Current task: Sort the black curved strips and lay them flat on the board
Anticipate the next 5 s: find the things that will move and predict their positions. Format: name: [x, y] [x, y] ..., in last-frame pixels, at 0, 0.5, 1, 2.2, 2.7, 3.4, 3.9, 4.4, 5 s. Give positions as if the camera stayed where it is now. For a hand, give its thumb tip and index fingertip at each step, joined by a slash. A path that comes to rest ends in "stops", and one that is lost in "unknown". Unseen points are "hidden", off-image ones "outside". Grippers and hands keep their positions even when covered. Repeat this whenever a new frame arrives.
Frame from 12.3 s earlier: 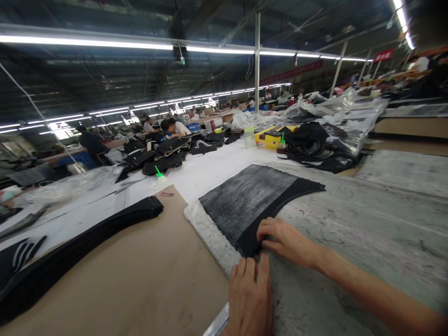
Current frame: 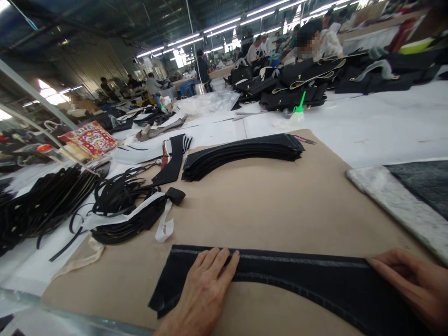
black curved fabric strip: [280, 269] [275, 266] [275, 270] [239, 270] [231, 266] [243, 274] [240, 271] [237, 269] [241, 269]
left hand: [223, 271]/[240, 253] [218, 272]/[242, 254] [227, 269]/[254, 254] [214, 279]/[227, 260] [166, 264]/[181, 250] [161, 267]/[178, 252] [158, 259]/[172, 254] [158, 243]/[169, 240] [171, 250]/[177, 253]

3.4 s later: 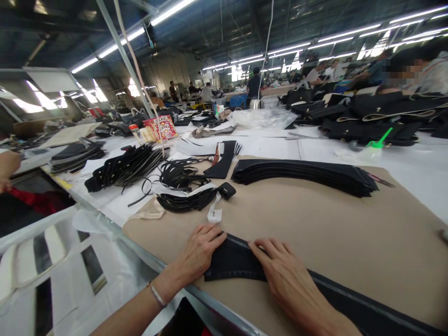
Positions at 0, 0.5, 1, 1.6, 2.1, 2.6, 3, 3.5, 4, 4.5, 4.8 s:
black curved fabric strip: [298, 280] [294, 276] [290, 274] [292, 276] [291, 274] [291, 275] [305, 281] [299, 280] [290, 275] [299, 278] [299, 276]
left hand: [215, 242]/[229, 236] [217, 235]/[225, 236] [220, 221]/[224, 224] [224, 233]/[227, 238] [226, 240]/[227, 239] [209, 236]/[221, 232] [224, 250]/[239, 239] [225, 251]/[243, 245] [234, 254]/[256, 251] [245, 259]/[269, 256] [252, 260]/[272, 260]
right hand: [272, 262]/[250, 248] [262, 250]/[253, 243] [245, 239]/[241, 241] [241, 238]/[234, 241] [242, 247]/[236, 249] [241, 251]/[235, 250] [244, 251]/[238, 246] [273, 259]/[266, 263] [283, 266]/[276, 269] [302, 274]/[297, 275] [316, 279]/[309, 279]

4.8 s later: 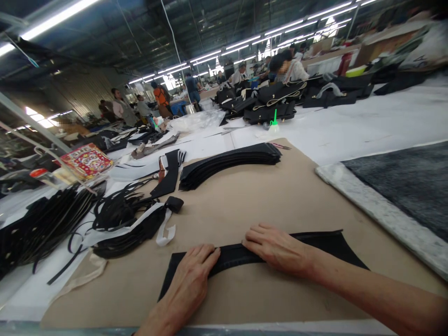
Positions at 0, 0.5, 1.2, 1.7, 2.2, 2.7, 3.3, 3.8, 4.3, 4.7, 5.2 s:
black curved fabric strip: [242, 253] [247, 251] [261, 247] [258, 246] [258, 247] [260, 250] [260, 253] [244, 254] [254, 227] [250, 186] [254, 185]
left hand: [204, 262]/[221, 251] [217, 261]/[234, 250] [238, 256]/[257, 242] [254, 253]/[272, 238] [263, 250]/[279, 236] [271, 247]/[293, 230] [276, 248]/[297, 231] [280, 259]/[282, 239] [241, 249]/[235, 223] [237, 202]/[234, 187] [329, 231]/[328, 214]
right hand: [252, 248]/[249, 250] [260, 245]/[258, 247] [279, 241]/[278, 244] [289, 241]/[286, 243] [305, 236]/[298, 239] [322, 233]/[310, 234] [339, 234]/[314, 226] [333, 246]/[307, 226] [308, 233]/[296, 211] [311, 195]/[307, 181] outside

